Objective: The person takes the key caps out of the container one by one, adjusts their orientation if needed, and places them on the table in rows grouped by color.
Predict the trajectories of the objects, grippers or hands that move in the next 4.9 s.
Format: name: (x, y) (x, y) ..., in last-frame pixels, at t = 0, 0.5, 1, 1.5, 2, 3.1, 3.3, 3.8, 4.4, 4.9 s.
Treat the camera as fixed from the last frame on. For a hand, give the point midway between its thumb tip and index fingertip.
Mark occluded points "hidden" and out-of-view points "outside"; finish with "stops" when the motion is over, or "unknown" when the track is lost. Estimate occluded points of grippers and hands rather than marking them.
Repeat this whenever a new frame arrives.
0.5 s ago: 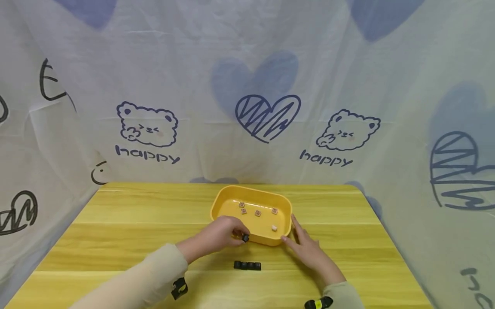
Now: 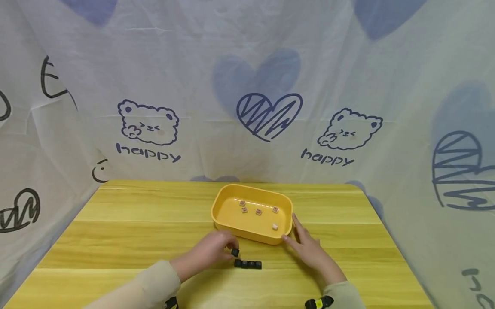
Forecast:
black key cap: (235, 252) (230, 259) stops
left hand: (235, 249) (231, 256) (230, 258) (231, 258) (232, 257) (243, 211) (242, 208) (244, 211) stops

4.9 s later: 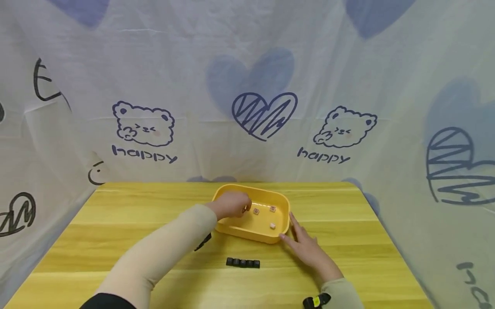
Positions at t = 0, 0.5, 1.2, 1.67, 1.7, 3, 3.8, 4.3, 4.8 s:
pale pink key cap: (245, 210) (248, 215) (251, 237) (251, 252) (252, 254) (256, 272) stops
left hand: (244, 209) (249, 215) (249, 234) (248, 249) (249, 250) (253, 268) (253, 268) (260, 248) (267, 226)

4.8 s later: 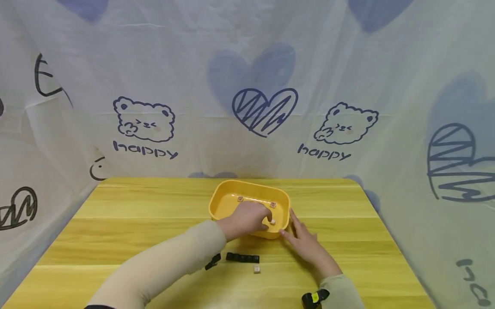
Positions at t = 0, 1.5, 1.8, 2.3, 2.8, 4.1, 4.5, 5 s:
pale pink key cap: (272, 222) (269, 218) (266, 218) (261, 228) (257, 245) (246, 267) (248, 268) (250, 267)
left hand: (266, 223) (267, 220) (266, 218) (260, 225) (256, 242) (246, 262) stops

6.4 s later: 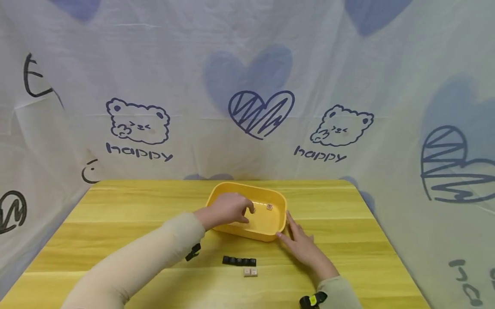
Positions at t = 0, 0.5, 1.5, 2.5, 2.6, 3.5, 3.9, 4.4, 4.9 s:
pale pink key cap: (252, 209) (252, 209) (250, 216) (245, 215) (245, 218) (239, 252) (236, 259) (238, 267) (240, 271)
left hand: (249, 216) (249, 210) (247, 214) (248, 215) (247, 218) (241, 247) (236, 254) (238, 262) (238, 267)

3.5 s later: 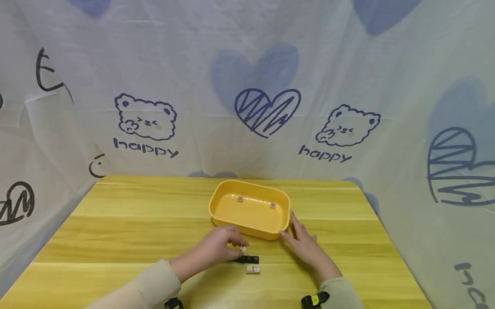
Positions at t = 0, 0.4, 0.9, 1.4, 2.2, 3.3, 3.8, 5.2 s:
pale pink key cap: (243, 249) (239, 256) (241, 264) (242, 268) stops
pale pink key cap: (240, 199) (240, 199) (240, 199) (240, 199) (240, 199) (240, 199) (240, 199) (242, 209)
left hand: (245, 244) (239, 251) (241, 259) (241, 264) (241, 250) (239, 200) (240, 199) (244, 209)

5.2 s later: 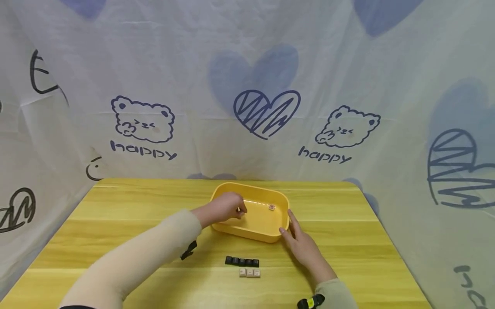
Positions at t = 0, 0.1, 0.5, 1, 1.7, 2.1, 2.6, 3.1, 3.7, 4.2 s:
pale pink key cap: (241, 212) (242, 212) (243, 217) (235, 235) (229, 261) (232, 269) stops
left hand: (243, 212) (244, 211) (245, 214) (237, 231) (230, 255) (234, 265) (234, 267) (235, 267) (239, 260) (254, 232)

